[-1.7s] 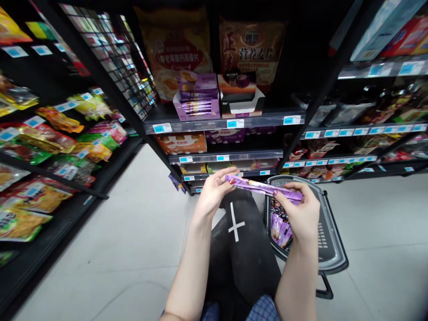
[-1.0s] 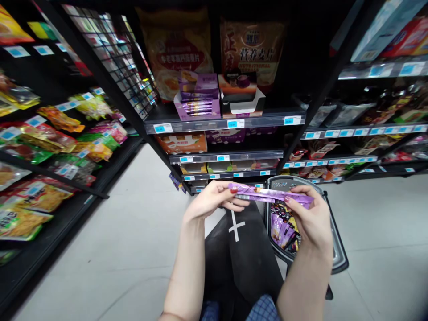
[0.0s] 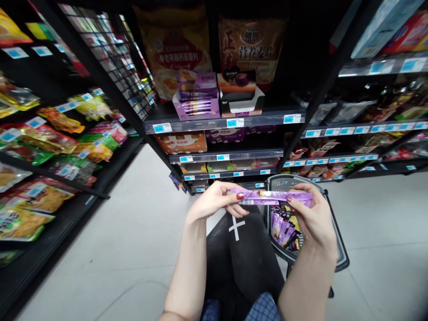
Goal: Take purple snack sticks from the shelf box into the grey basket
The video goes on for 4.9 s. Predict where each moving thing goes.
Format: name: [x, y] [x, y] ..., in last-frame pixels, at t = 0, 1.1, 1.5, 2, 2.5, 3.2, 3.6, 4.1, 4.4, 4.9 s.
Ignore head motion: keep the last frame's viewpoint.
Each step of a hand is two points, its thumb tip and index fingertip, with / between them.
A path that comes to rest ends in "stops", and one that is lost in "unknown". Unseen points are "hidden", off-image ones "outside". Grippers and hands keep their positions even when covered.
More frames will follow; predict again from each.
purple snack stick packet: [272, 197] [266, 200] [271, 200] [270, 204] [268, 203] [270, 209] [278, 219] [295, 208] [291, 192] [301, 179]
left hand: [248, 199]/[250, 196] [251, 200]/[248, 200] [253, 195]/[247, 205] [250, 208]/[253, 195] [248, 205]/[250, 191] [280, 214]/[268, 217] [286, 232]/[283, 232] [276, 234]/[279, 233] [265, 194]/[266, 192] [277, 188]/[275, 186]
right hand: [287, 197]/[296, 187] [277, 204]/[282, 197] [288, 201]/[288, 194] [299, 207]/[291, 197] [303, 206]/[293, 195] [276, 192]/[279, 189] [294, 187]/[292, 191] [328, 192]/[327, 199] [325, 190]/[335, 190] [279, 184]/[284, 178]

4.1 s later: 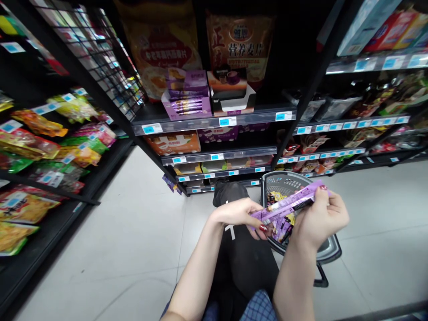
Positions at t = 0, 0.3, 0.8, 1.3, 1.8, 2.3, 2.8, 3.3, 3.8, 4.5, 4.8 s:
purple snack stick packet: [288, 204] [283, 188] [292, 176] [296, 185] [293, 194] [274, 187] [272, 184] [276, 191] [276, 193] [275, 199] [271, 196]
left hand: [270, 231]/[273, 230] [259, 192]/[260, 190] [270, 185]/[268, 184] [274, 196]/[276, 194] [264, 198]/[275, 193] [245, 186]/[250, 173] [244, 191]/[244, 176] [242, 190]/[237, 182] [243, 194]/[233, 178] [241, 198]/[236, 192] [243, 195]/[245, 187]
right hand: [318, 187]/[318, 194] [316, 185]/[325, 185] [271, 181]/[276, 175] [302, 180]/[296, 181] [328, 187]/[329, 189] [310, 187]/[310, 180] [309, 187]/[313, 176] [304, 198]/[323, 188] [303, 202]/[326, 192] [305, 199]/[323, 191] [302, 190]/[313, 186]

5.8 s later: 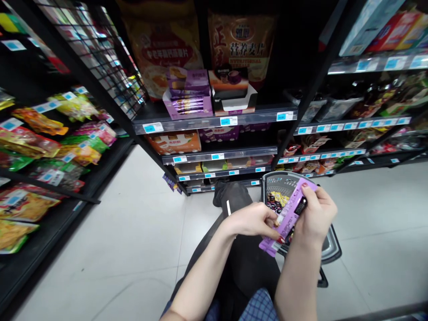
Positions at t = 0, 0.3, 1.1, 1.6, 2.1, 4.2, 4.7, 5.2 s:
purple snack stick packet: [289, 215] [284, 200] [232, 184] [219, 183] [289, 204] hidden hidden hidden
purple snack stick packet: hidden hidden hidden hidden hidden hidden [190, 94] [202, 102]
left hand: [281, 241]/[269, 233] [272, 214]/[270, 212] [236, 180]/[239, 166] [178, 166]/[200, 169] [264, 230]/[275, 217] [194, 102]/[190, 97] [194, 99]/[191, 95] [203, 94]/[210, 101]
right hand: [300, 184]/[302, 186] [305, 182]/[308, 186] [230, 189]/[229, 191] [259, 182]/[259, 181] [317, 192]/[332, 187] unknown

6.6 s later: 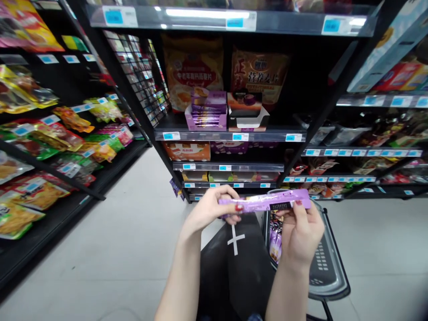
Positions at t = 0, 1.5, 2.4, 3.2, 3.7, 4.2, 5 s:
purple snack stick packet: [265, 202] [274, 197] [294, 197] [286, 212] [287, 207] [280, 202] [250, 188]
left hand: [244, 210]/[239, 205] [277, 227]/[277, 224] [280, 244]/[286, 213] [281, 243]/[289, 261] [267, 214]/[266, 217] [248, 189]/[247, 200] [229, 177]/[236, 172]
right hand: [293, 199]/[291, 202] [274, 203]/[273, 203] [280, 214]/[273, 199] [281, 206]/[282, 211] [303, 199]/[300, 202] [300, 198]/[297, 204] [275, 192]/[269, 191]

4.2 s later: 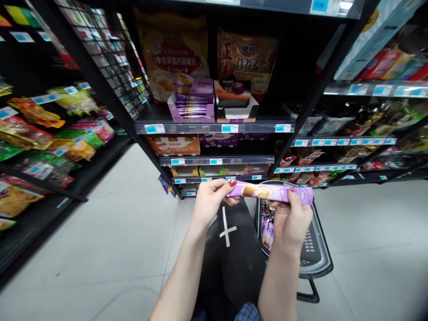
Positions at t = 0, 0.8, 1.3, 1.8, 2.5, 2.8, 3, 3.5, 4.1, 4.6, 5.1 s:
purple snack stick packet: [269, 192] [238, 180] [260, 189] [260, 188] [261, 187] [262, 191] [266, 199] [268, 221] [278, 206] [274, 201] [258, 184]
left hand: [236, 181]/[236, 193] [217, 169]/[224, 164] [243, 179]/[245, 175] [227, 174]/[246, 169] [232, 173]/[247, 172] [240, 187]/[241, 185] [243, 207]/[244, 202] [267, 238]/[280, 249] [276, 223]/[273, 217] [267, 221]/[269, 216] [235, 180]/[233, 172]
right hand: [288, 187]/[285, 193] [264, 182]/[259, 182] [286, 186]/[281, 186] [290, 185]/[283, 183] [289, 187]/[284, 185] [289, 187]/[287, 184] [291, 187]/[289, 185] [281, 190]/[277, 192] [304, 191]/[285, 183] [290, 189]/[286, 185] [283, 189]/[284, 186]

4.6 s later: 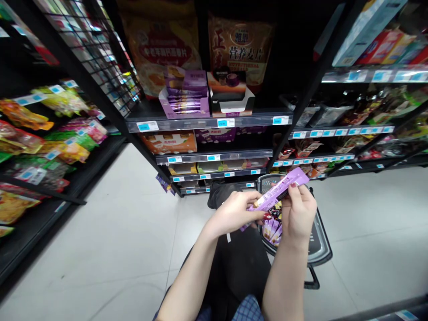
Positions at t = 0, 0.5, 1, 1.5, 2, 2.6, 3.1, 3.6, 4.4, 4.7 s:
purple snack stick packet: [274, 195] [257, 178] [246, 180] [249, 180] [249, 182] [247, 190] [247, 186] [246, 191] [251, 193] [257, 188]
left hand: [267, 215]/[269, 210] [232, 176]/[231, 167] [217, 170]/[220, 161] [228, 173]/[220, 166] [223, 172]/[218, 168] [227, 182]/[226, 185] [228, 182]/[227, 179] [228, 193]/[225, 181] [243, 202]/[247, 199] [255, 190]/[262, 192]
right hand: [290, 182]/[286, 178] [282, 182]/[283, 179] [275, 181]/[274, 188] [273, 186]/[272, 187] [275, 187]/[270, 190] [275, 183]/[274, 196] [273, 187]/[273, 191] [272, 198]/[268, 191] [262, 188]/[271, 180] [267, 184]/[276, 171]

